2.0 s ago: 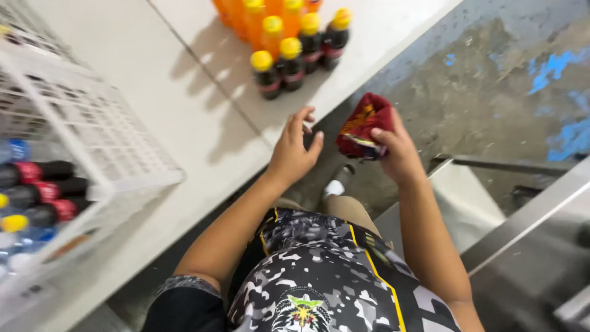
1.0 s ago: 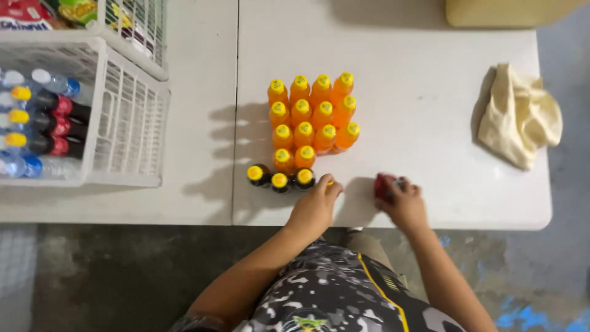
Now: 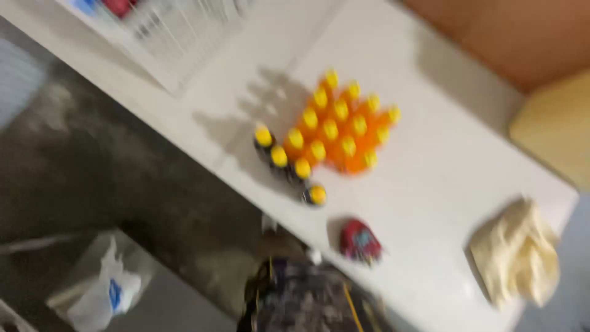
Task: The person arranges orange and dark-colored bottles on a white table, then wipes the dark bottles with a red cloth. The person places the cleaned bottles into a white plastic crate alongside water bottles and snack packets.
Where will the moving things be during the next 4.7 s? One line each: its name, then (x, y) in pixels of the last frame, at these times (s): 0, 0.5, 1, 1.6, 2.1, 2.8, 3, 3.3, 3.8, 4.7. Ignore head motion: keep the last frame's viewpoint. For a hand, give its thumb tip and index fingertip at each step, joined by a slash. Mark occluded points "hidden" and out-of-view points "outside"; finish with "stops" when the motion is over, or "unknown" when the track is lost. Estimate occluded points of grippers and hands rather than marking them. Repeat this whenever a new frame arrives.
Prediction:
dark cola bottle with yellow cap: (265, 143) (225, 99) hidden hidden (117, 41) hidden hidden hidden hidden hidden
dark cola bottle with yellow cap: (280, 160) (248, 120) (255, 121) (219, 72) (158, 30) (155, 26) (163, 34) (144, 28) (144, 28) (120, 7)
dark cola bottle with yellow cap: (300, 172) (300, 172) (265, 122) (241, 96) (193, 28) outside outside outside outside outside
dark cola bottle with yellow cap: (314, 196) (281, 150) (269, 136) (234, 116) (191, 61) outside outside (160, 3) outside (164, 11)
left hand: (313, 223)/(287, 220) (266, 136)/(255, 99) (267, 136)/(266, 112) (239, 83)/(226, 66) (189, 54)/(175, 28) (185, 52)/(170, 24) (189, 58)/(175, 30) (175, 53)/(162, 30) (179, 57)/(168, 25) (170, 48)/(152, 2)
right hand: (519, 278)/(525, 279) (288, 175)/(302, 148) (271, 144)/(293, 122) (263, 110)/(269, 95) (210, 46)/(224, 30) (166, 12)/outside (163, 11)/outside outside/(189, 14) outside outside

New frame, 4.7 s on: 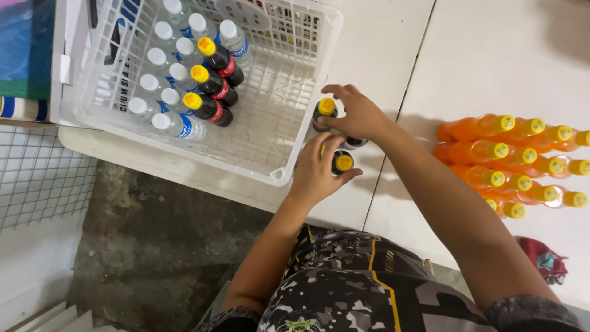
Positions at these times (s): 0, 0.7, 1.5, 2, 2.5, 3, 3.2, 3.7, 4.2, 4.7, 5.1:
dark cola bottle with yellow cap: hidden hidden (316, 152) hidden hidden hidden hidden (300, 163) stops
dark cola bottle with yellow cap: (341, 163) (342, 161) (344, 150) (334, 151) (366, 108) (330, 71) (333, 71) (332, 78) stops
dark cola bottle with yellow cap: (324, 113) (324, 107) (324, 99) (322, 104) stops
dark cola bottle with yellow cap: (353, 141) (322, 131) (312, 131) stops
orange soda bottle: (488, 204) (488, 204) (488, 204) (488, 204) (488, 204) (488, 204) (488, 204) (488, 204) (488, 193) (358, 197) (299, 192)
orange soda bottle: (508, 209) (508, 209) (508, 209) (508, 209) (508, 209) (508, 209) (508, 209) (508, 209) (510, 197) (398, 191) (324, 161)
left hand: (363, 171)/(343, 137) (362, 172)/(331, 124) (347, 159)/(341, 138) (338, 155)/(329, 129) (341, 151)/(330, 124) (339, 153)/(329, 125) (338, 156)/(330, 127) (433, 177)/(444, 159) (465, 204)/(461, 173) (371, 189)/(348, 171) (327, 182)/(303, 167)
right hand: (321, 123)/(326, 92) (327, 139)/(323, 122) (329, 111)/(321, 85) (354, 120)/(341, 86) (365, 115)/(369, 104) (332, 77)/(333, 60) (336, 79)/(340, 60) (415, 199)/(414, 186) (463, 203)/(486, 194) (381, 189)/(393, 174) (331, 162)/(340, 143)

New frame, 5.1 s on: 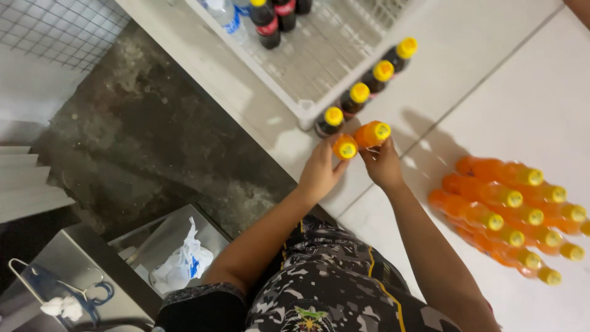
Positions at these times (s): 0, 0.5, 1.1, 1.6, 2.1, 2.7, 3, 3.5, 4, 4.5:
orange soda bottle: (344, 146) (362, 161) (352, 138) stops
orange soda bottle: (372, 135) (382, 140) (368, 120) stops
orange soda bottle: (468, 212) (468, 212) (468, 212) (468, 212) (451, 187) hidden hidden hidden (378, 106) (378, 106)
orange soda bottle: (496, 233) (496, 233) (496, 233) (496, 233) (480, 204) (418, 147) (411, 114) (403, 105) (399, 90) (399, 90)
orange soda bottle: (516, 255) (516, 255) (516, 255) (516, 255) (516, 255) (516, 255) (516, 255) (516, 255) (516, 255) (517, 233)
left hand: (350, 161)/(338, 135) (358, 178)/(345, 161) (379, 215)/(361, 216) (445, 230)/(434, 224) (451, 202)/(456, 174) (401, 138)/(409, 125) (394, 117)/(392, 113) (398, 126)/(390, 104) (437, 162)/(449, 143) (480, 195)/(495, 174)
right hand: (360, 146)/(376, 135) (375, 159)/(400, 124) (480, 209)/(527, 190) (532, 269)/(553, 264) (464, 219)/(496, 196) (426, 148)/(431, 133) (420, 117)/(419, 98) (418, 111)/(410, 92) (472, 144)/(473, 127) (519, 248)/(538, 239)

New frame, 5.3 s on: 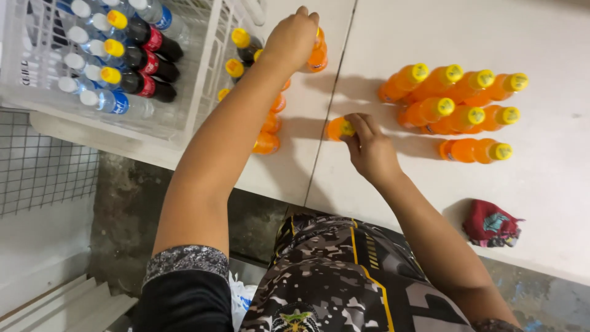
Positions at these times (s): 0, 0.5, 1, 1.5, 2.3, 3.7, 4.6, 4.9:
orange soda bottle: (316, 53) (311, 44) (304, 34) (297, 21) stops
orange soda bottle: (340, 129) (294, 131) (263, 128) (294, 129) stops
orange soda bottle: (427, 112) (427, 112) (427, 112) (427, 112) (402, 96) hidden (311, 113) (311, 113)
orange soda bottle: (475, 150) (475, 150) (475, 150) (475, 150) (432, 125) (324, 93) (311, 81) (311, 81)
orange soda bottle: (403, 83) (403, 83) (403, 83) (403, 83) (403, 83) (403, 83) (412, 72) (357, 67)
orange soda bottle: (463, 119) (463, 119) (463, 119) (463, 119) (463, 119) (463, 119) (442, 100) (380, 89)
left hand: (309, 36)/(309, 29) (297, 15)/(296, 23) (289, 27)/(295, 13) (372, 103)/(381, 85) (396, 104)/(393, 83) (326, 121)/(307, 111) (398, 64)/(399, 57) (356, 61)/(350, 48)
right hand: (347, 136)/(348, 117) (311, 149)/(309, 129) (283, 142)/(280, 129) (427, 121)/(434, 99) (436, 128)/(438, 107) (329, 98)/(314, 72) (448, 106)/(453, 81) (398, 87)/(394, 69)

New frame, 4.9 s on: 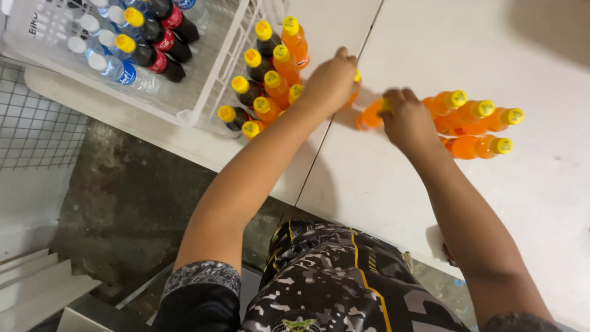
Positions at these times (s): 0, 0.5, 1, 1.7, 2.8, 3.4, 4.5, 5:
orange soda bottle: (353, 89) (347, 84) (340, 79) (328, 57) stops
orange soda bottle: (373, 113) (353, 66) (337, 58) (333, 30) stops
orange soda bottle: (444, 102) (444, 102) (444, 102) (478, 105) (327, 155) (326, 147) (325, 176) (325, 176)
orange soda bottle: (472, 113) (472, 113) (472, 113) (509, 114) (339, 135) (337, 127) (343, 138) (343, 138)
orange soda bottle: (479, 147) (479, 147) (479, 147) (479, 147) (479, 147) (479, 147) (530, 125) (389, 70)
left hand: (353, 84)/(350, 71) (340, 82)/(333, 76) (342, 85)/(333, 76) (434, 114)/(459, 88) (336, 156)/(321, 140) (335, 151)/(316, 131) (513, 90)/(532, 77) (365, 79)/(367, 78)
right hand: (387, 114)/(386, 98) (367, 64)/(357, 49) (348, 63)/(336, 48) (494, 97)/(511, 83) (347, 135)/(338, 118) (346, 133)/(330, 110) (527, 116)/(549, 108) (389, 69)/(393, 47)

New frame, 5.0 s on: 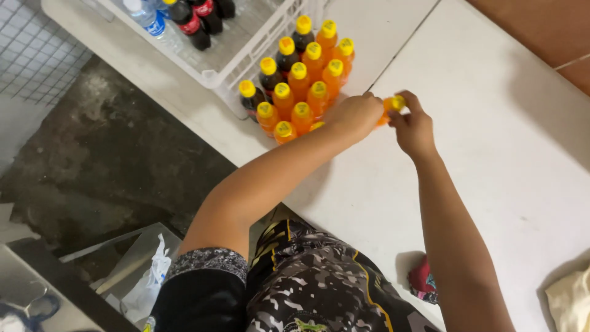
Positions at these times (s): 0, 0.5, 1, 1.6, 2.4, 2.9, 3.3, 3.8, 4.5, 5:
red patterned cloth: (423, 279) (423, 279) (424, 277) (426, 274) (368, 270) (376, 202) (357, 207) (413, 277) outside (450, 284)
dark cola bottle with yellow cap: (303, 35) (303, 35) (303, 35) (303, 35) (303, 35) (303, 35) (303, 35) (315, 53) (327, 71) (343, 52)
orange soda bottle: hidden hidden (344, 109) (346, 144) stops
orange soda bottle: (390, 108) (352, 73) (364, 119) stops
left hand: (366, 114)/(368, 114) (350, 92)/(350, 93) (342, 100)/(341, 87) (301, 172)/(292, 161) (258, 185)/(257, 176) (226, 182)/(230, 175) (229, 180)/(238, 173) (337, 42)/(339, 28) (343, 47)/(344, 32) (375, 19)/(376, 12)
right hand: (389, 112)/(397, 95) (364, 86)/(364, 70) (389, 129)/(399, 110) (415, 271)/(434, 260) (401, 241)/(367, 212) (388, 241)/(366, 187) (381, 218)/(355, 166) (430, 291)/(416, 228) outside (464, 300)/(486, 274)

